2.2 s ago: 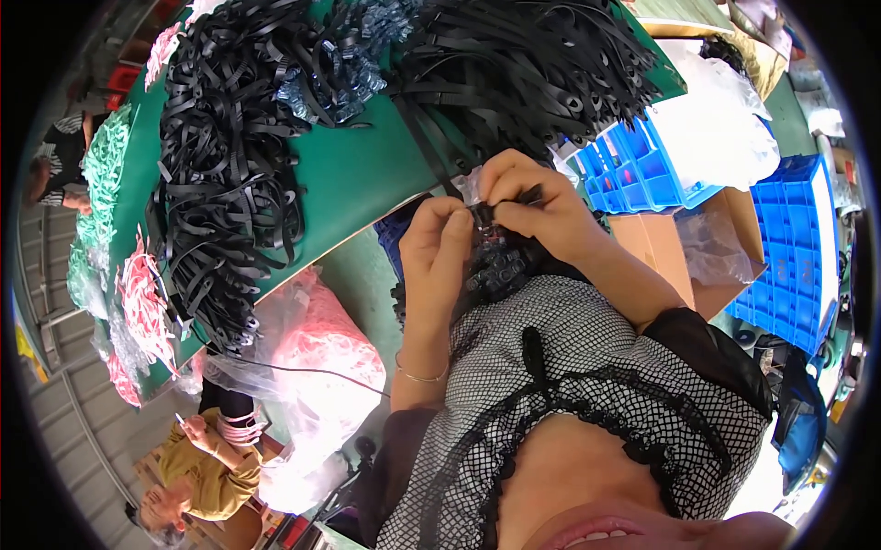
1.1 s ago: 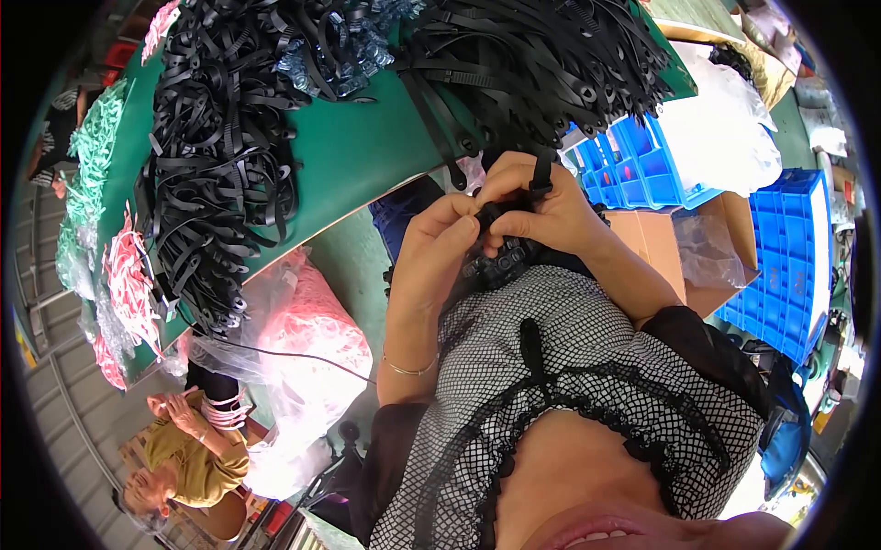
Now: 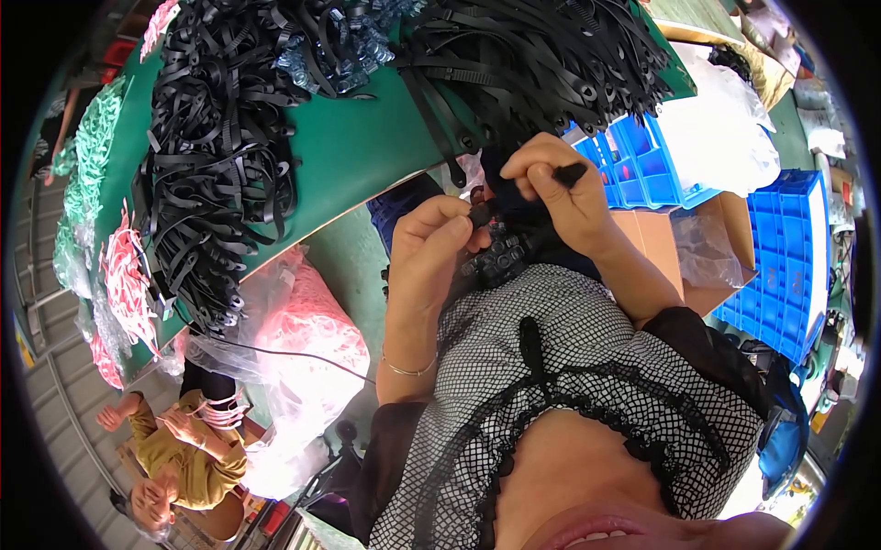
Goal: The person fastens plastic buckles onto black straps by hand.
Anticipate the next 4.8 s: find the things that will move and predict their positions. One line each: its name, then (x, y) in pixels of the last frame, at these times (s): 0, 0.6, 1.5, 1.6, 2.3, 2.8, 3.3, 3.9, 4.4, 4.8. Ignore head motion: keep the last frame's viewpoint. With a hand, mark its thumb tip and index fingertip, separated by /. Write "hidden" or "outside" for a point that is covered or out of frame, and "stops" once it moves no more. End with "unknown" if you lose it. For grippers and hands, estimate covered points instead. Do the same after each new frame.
black strap: (530, 195) (518, 186) (491, 204) (489, 206) (485, 203) (471, 203) (468, 217) (471, 219) (487, 203) (492, 214)
translucent plastic buckle: hidden hidden hidden hidden hidden (406, 204) (441, 214) (458, 216) (477, 198) (482, 211)
left hand: (464, 224)/(477, 217) (495, 228)/(485, 234) (461, 221)/(482, 231) (462, 213)/(482, 225) (440, 218)/(450, 219) (393, 207)/(412, 196) (463, 221)/(455, 217) (440, 215)/(456, 231) (454, 196)/(478, 213) (459, 206)/(485, 222)
right hand: (519, 181)/(508, 182) (493, 206)/(501, 217) (484, 232)/(474, 205) (485, 233)/(473, 206) (477, 230)/(467, 205) (469, 237)/(459, 212) (473, 240)/(467, 225) (478, 215)/(470, 226) (494, 190)/(487, 203) (494, 197)/(487, 210)

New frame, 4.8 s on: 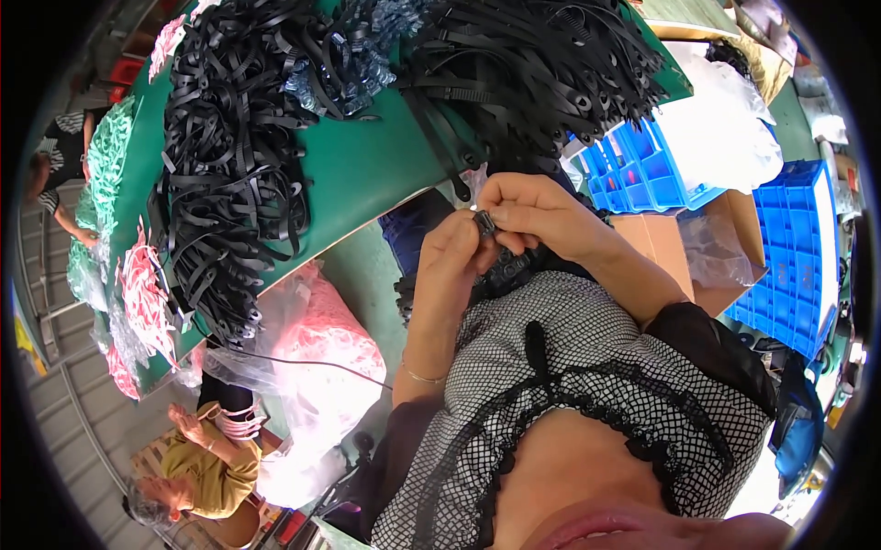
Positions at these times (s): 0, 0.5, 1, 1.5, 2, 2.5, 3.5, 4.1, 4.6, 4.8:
black strap: (493, 225) (490, 224) (492, 233) (495, 236) (483, 239) (492, 269) (497, 229) (524, 261) (503, 268) hidden
translucent plastic buckle: (483, 223) (485, 223) (477, 234) (482, 242) (481, 238) (482, 270) (486, 235) (509, 268) hidden hidden
left hand: (461, 219)/(487, 233) (476, 233)/(478, 224) (466, 234)/(473, 238) (471, 244)/(466, 244) (485, 250)/(474, 233) (471, 273)/(485, 278) (464, 255)/(480, 245) (471, 299)/(476, 292) (430, 314)/(425, 310) (432, 315)/(423, 304)
right hand: (494, 209)/(488, 221) (509, 219)/(512, 227) (492, 255)/(485, 226) (490, 261)/(485, 229) (493, 242)/(505, 247) (506, 260)/(520, 271) (502, 249)/(487, 222) (566, 260)/(555, 236) (555, 258)/(543, 238) (544, 137)/(540, 128)

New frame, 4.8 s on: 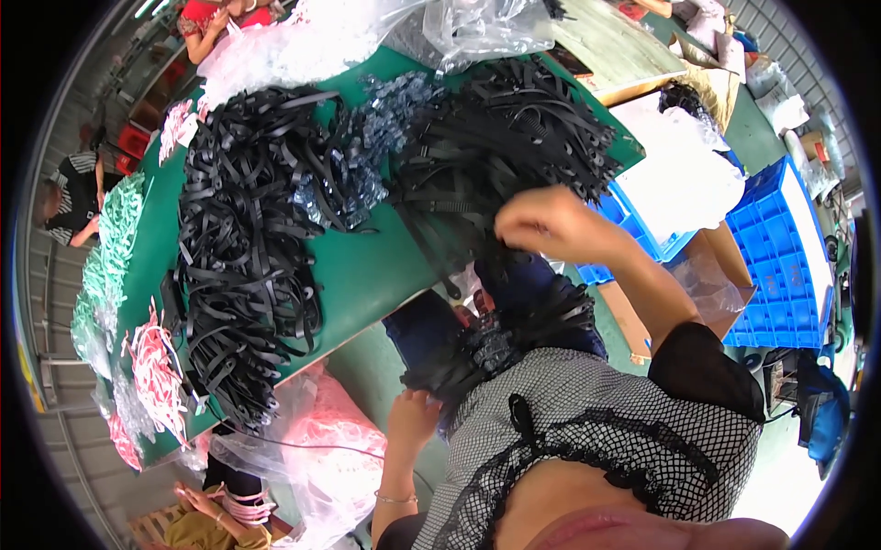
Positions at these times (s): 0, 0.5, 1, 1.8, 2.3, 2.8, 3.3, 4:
black strap: hidden hidden hidden hidden (457, 103) (520, 119) (574, 205) (495, 311)
translucent plastic buckle: hidden hidden hidden hidden hidden (357, 187) (440, 297) (464, 310)
left hand: (437, 405)/(428, 395) (449, 365)/(440, 351) (405, 245)/(399, 234) (384, 172)/(360, 169) (360, 171)/(352, 168) (351, 198)/(358, 191) (428, 304)/(435, 287) (465, 318)/(480, 314)
right hand: (513, 239)/(509, 231) (472, 121)/(475, 111) (444, 131)/(448, 120) (456, 124)/(453, 116) (459, 106)/(451, 96) (505, 92)/(494, 90) (575, 217)/(548, 176) (513, 323)/(488, 310)

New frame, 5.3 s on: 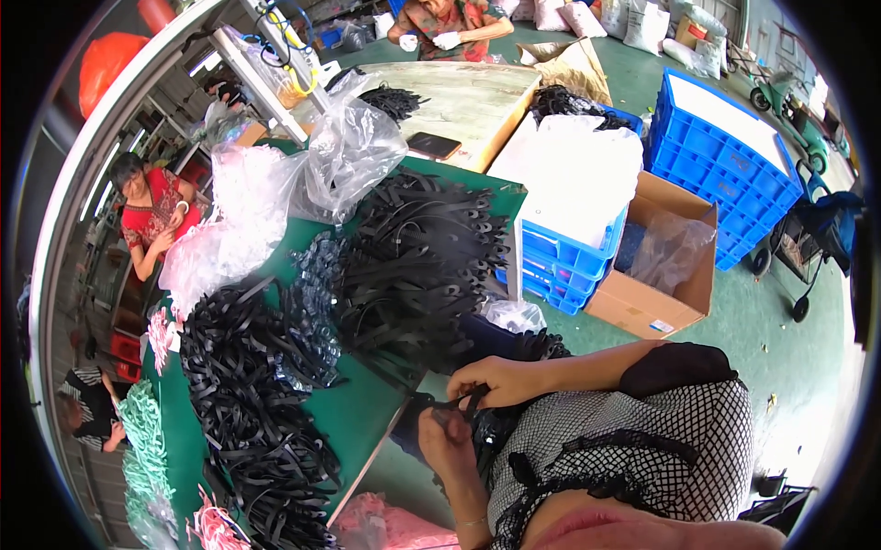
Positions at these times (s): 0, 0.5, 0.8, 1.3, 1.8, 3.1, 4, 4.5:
black strap: (468, 399) (469, 401) (468, 397) (467, 398) (463, 393) (470, 409) (476, 416) (469, 406)
translucent plastic buckle: (440, 415) (438, 417) (428, 412) (439, 408) hidden (451, 430) hidden hidden
left hand: (426, 419)/(442, 416) (421, 419)/(438, 410) (410, 416)/(426, 404) (424, 412)/(436, 397) (438, 406)/(445, 404) (437, 429)/(446, 426) (452, 421)/(460, 417) (463, 426)/(460, 429)
right hand: (469, 408)/(455, 398) (467, 410)/(456, 402) (458, 403)/(448, 395) (453, 401)/(445, 395) (457, 403)/(455, 399) (464, 422)/(457, 416) (462, 421)/(452, 413) (462, 419)/(470, 418)

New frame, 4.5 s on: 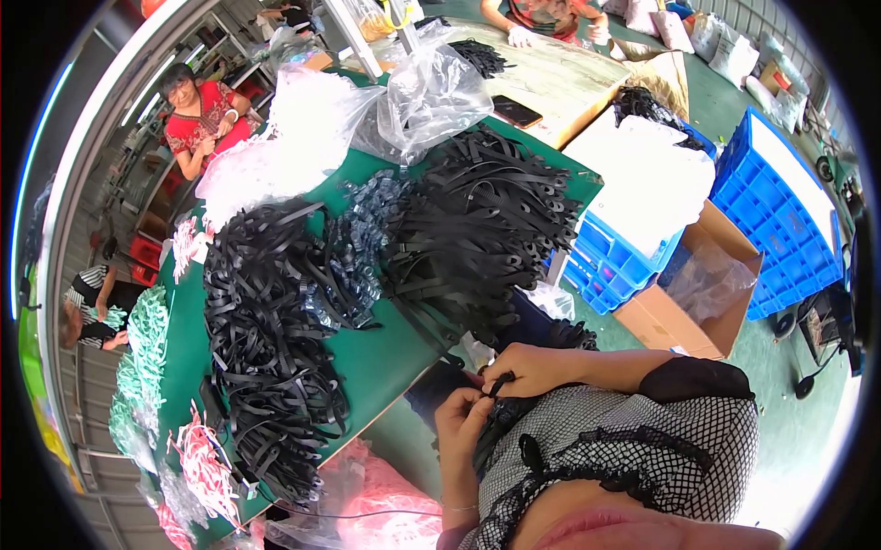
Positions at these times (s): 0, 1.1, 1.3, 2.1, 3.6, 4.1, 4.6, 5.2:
black strap: (500, 381) (501, 388) (500, 393) (505, 387) (619, 325) (477, 375) (466, 388) (466, 380)
translucent plastic buckle: hidden hidden hidden hidden hidden (438, 395) (401, 401) (421, 387)
left hand: (489, 399)/(485, 401) (470, 407)/(489, 402) (479, 398)/(491, 397) (469, 409)/(490, 402) (466, 398)/(484, 394) (417, 396)/(450, 383) (393, 408)/(406, 397) (439, 391)/(440, 388)
right hand: (491, 392)/(497, 392) (490, 406)/(497, 406) (492, 413)/(474, 398) (493, 411)/(479, 400) (583, 380)/(449, 295) (460, 389)/(425, 366) (446, 393)/(429, 383) (463, 382)/(446, 374)

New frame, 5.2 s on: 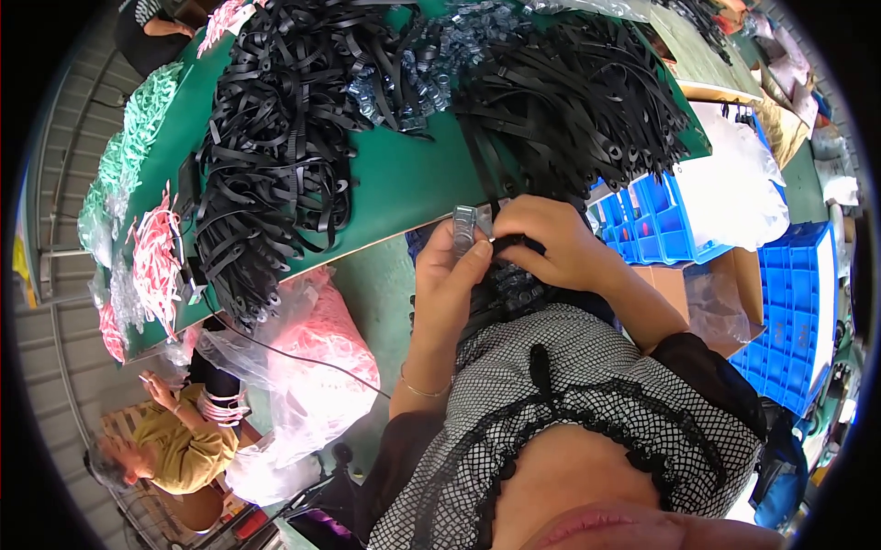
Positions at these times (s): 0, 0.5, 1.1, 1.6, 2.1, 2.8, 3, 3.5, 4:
black strap: (516, 243) (507, 241) (513, 253) (517, 248) (508, 253) (510, 244) (501, 251) (518, 291) (517, 288)
translucent plastic buckle: (464, 227) (484, 239) (503, 250) (509, 249) (498, 251) (500, 243) (500, 248) hidden hidden
left hand: (484, 241)/(484, 238) (471, 242)/(487, 271) (497, 257)/(504, 267) (496, 257)/(501, 245) (486, 251)/(490, 250) (495, 257)/(483, 238) (509, 271)/(498, 254) (509, 292)/(513, 303) (493, 285)/(509, 300)
right hand: (509, 245)/(498, 225) (514, 225)/(503, 231) (511, 236)/(506, 242) (533, 233)/(525, 245) (510, 267)/(502, 245) (507, 260)/(509, 243) (512, 262)/(521, 268) (529, 286)/(540, 302) (528, 285)/(539, 295)

